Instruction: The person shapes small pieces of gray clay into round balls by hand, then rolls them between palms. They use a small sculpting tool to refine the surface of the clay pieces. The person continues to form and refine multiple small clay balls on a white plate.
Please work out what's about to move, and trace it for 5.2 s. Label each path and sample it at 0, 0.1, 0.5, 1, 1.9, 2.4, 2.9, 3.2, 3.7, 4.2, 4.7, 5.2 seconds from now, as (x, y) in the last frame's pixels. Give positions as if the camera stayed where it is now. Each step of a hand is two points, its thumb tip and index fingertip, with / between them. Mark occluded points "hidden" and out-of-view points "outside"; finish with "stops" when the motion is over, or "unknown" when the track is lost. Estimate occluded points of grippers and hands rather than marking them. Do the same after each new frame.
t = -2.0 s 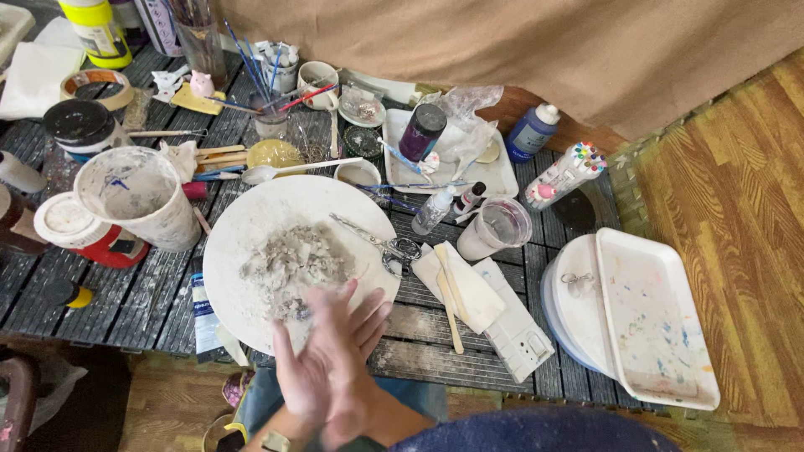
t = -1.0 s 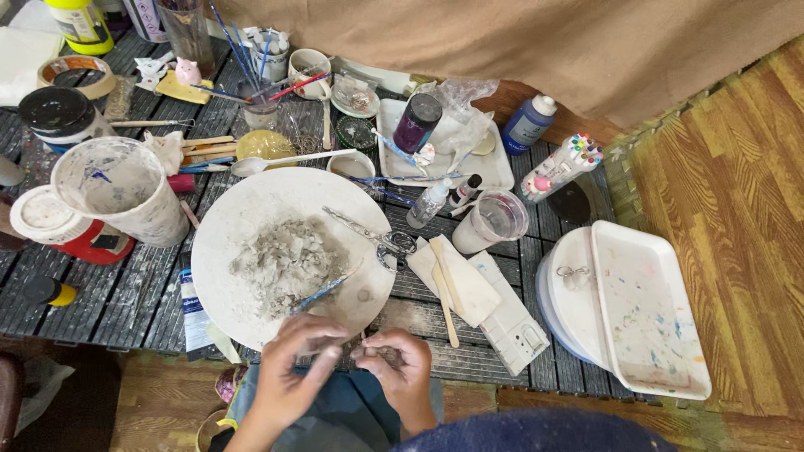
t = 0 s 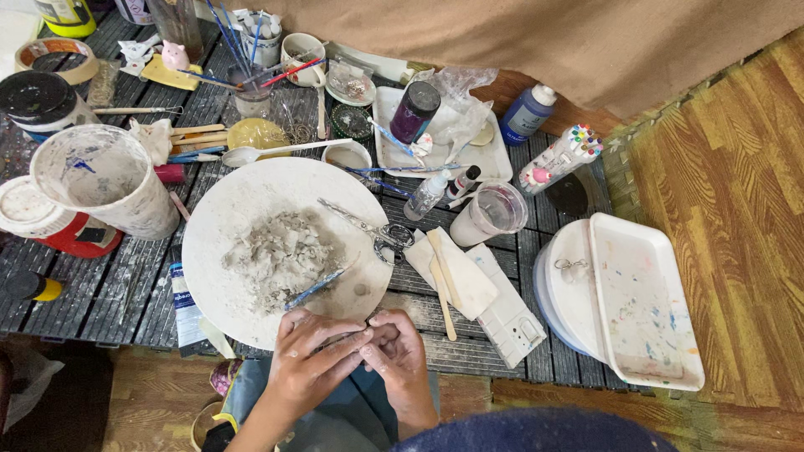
small gray clay ball: (369, 329) (367, 329) (366, 330) (360, 333) (362, 337) (361, 333) (362, 342) (368, 337) (358, 341) (363, 328) (367, 315) (371, 303)
left hand: (362, 356)/(366, 332) (363, 354)/(362, 331) (355, 356)/(360, 334) (352, 355)/(351, 335) (354, 362)/(358, 332) (356, 353)/(353, 327) (359, 354)/(333, 316) (352, 349)/(337, 327) (354, 349)/(331, 319) (340, 303)/(348, 284) (357, 289)/(368, 259) (358, 318)/(362, 286)
right hand: (364, 347)/(373, 320) (364, 348)/(370, 318) (361, 347)/(373, 319) (366, 344)/(367, 311) (360, 349)/(368, 323) (369, 338)/(374, 332) (371, 342)/(378, 334) (375, 339)/(383, 334) (375, 342)/(371, 335) (364, 299)/(368, 280) (376, 295)/(379, 281) (373, 309)/(381, 296)

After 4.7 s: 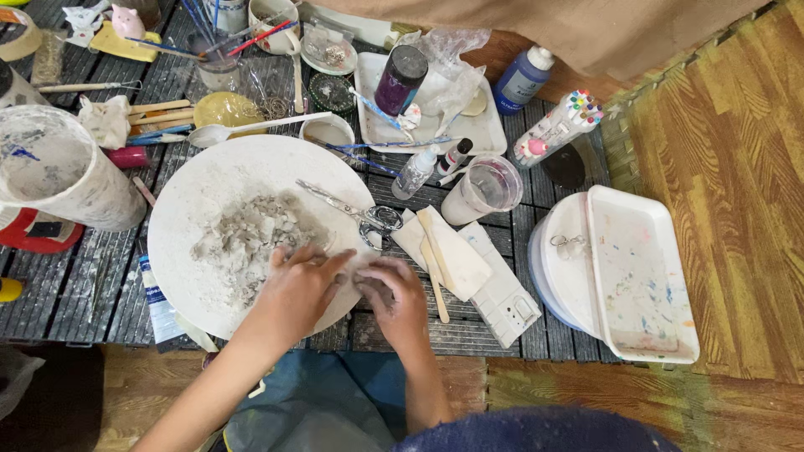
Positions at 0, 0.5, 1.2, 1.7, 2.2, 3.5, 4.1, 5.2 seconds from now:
small gray clay ball: (352, 310) (355, 297) (333, 321) (251, 325) (269, 330) (325, 338) hidden hidden
left hand: (340, 282)/(351, 249) (341, 315)/(344, 281) (323, 336)/(322, 316) (262, 334)/(250, 310) (277, 337)/(270, 315) (321, 352)/(316, 332) (304, 365)/(310, 305) (224, 332)/(306, 259)
right hand: (362, 285)/(364, 271) (359, 301)/(367, 288) (339, 322)/(347, 310) (264, 238)/(268, 227) (295, 315)/(288, 303) (336, 340)/(339, 326) (326, 349)/(327, 342) (254, 438)/(249, 338)

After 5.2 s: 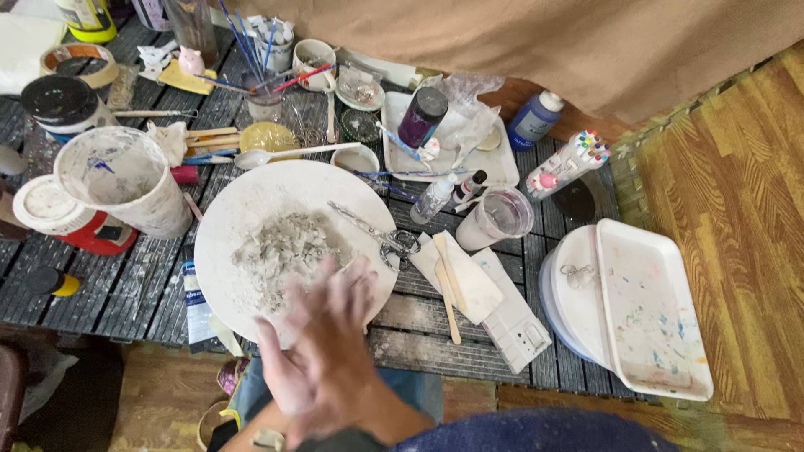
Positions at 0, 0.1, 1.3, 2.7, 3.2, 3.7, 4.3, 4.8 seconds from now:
left hand: (266, 315)/(339, 260) (273, 295)/(343, 262) (319, 313)/(322, 297) (361, 356)/(370, 336) (370, 347)/(371, 332) (371, 350)/(370, 329) (365, 350)/(376, 329) (364, 349)/(374, 327)
right hand: (286, 410)/(290, 318) (329, 421)/(328, 317) (382, 297)/(385, 285) (371, 354)/(375, 339) (373, 347)/(381, 332) (379, 344)/(374, 332) stops

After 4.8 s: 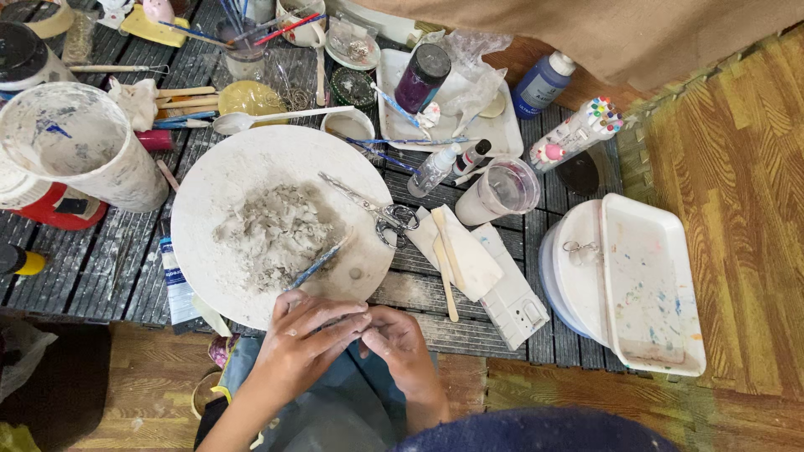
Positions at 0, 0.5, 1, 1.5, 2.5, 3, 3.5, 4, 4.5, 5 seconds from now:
left hand: (354, 340)/(364, 318) (358, 335)/(355, 314) (362, 342)/(361, 322) (362, 342)/(330, 294) (359, 327)/(331, 308) (351, 338)/(342, 308) (357, 336)/(333, 307) (358, 342)/(346, 306) (359, 342)/(348, 306) (356, 334)/(335, 303)
right hand: (368, 332)/(359, 321) (374, 327)/(365, 320) (372, 331)/(366, 328) (370, 332)/(365, 328) (362, 331)/(354, 322) (365, 330)/(355, 321) (369, 331)/(360, 322) (378, 326)/(370, 318) stops

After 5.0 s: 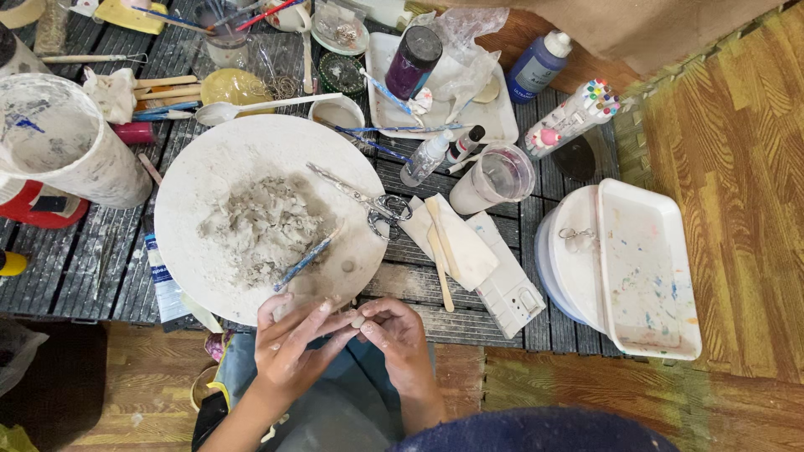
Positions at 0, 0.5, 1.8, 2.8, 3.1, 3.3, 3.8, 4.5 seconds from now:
small gray clay ball: (357, 320) hidden (310, 302) (317, 301) (314, 301) (314, 303) hidden hidden
small gray clay ball: (348, 265) hidden (332, 292) (330, 298) (328, 302) (326, 303) (344, 301) (312, 328)
left hand: (350, 331)/(326, 300) (347, 290)/(342, 263) (306, 309)/(308, 287) (308, 313)/(304, 288) (307, 310)/(309, 291) (319, 318)/(311, 293) (262, 308)/(258, 293) (317, 343)/(310, 316)
right hand: (365, 325)/(366, 312) (374, 274)/(374, 262) (344, 302)/(340, 287) (338, 304)/(341, 287) (341, 305)/(337, 291) (338, 306)/(342, 287) (351, 302)/(351, 286) (330, 320)/(336, 308)

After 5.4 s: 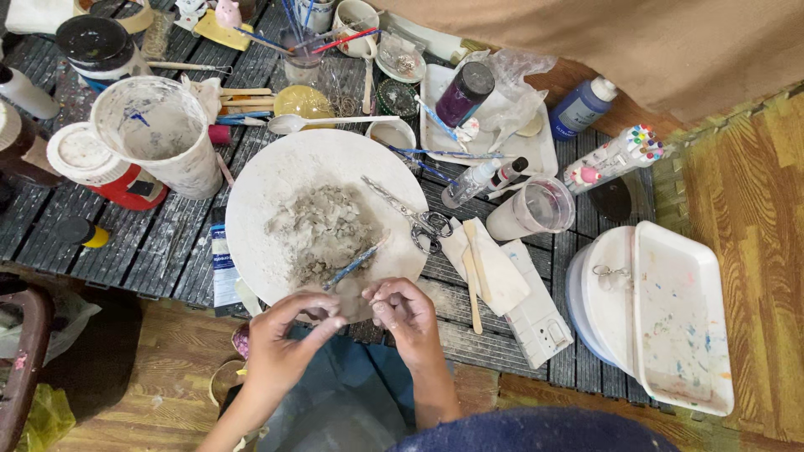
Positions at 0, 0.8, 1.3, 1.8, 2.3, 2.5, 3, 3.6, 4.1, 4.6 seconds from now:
small gray clay ball: (372, 299) (353, 312) (335, 311) (328, 307) (353, 319) (351, 320) (367, 323) (358, 330) (279, 310) (348, 305)
left hand: (340, 322)/(334, 301) (350, 328)/(349, 306) (336, 316)/(338, 300) (324, 315)/(329, 296) (350, 325)/(349, 310) (349, 322)/(349, 308) (360, 332)/(364, 315) (359, 335)/(360, 314) (283, 312)/(283, 297) (342, 307)/(360, 287)
right hand: (378, 304)/(381, 298) (366, 317)/(368, 309) (366, 308)/(365, 301) (343, 238)/(342, 225) (356, 319)/(361, 309) (355, 321)/(361, 312) (374, 326)/(379, 317) (385, 309)/(385, 307) (349, 238)/(349, 226) (347, 312)/(355, 292)

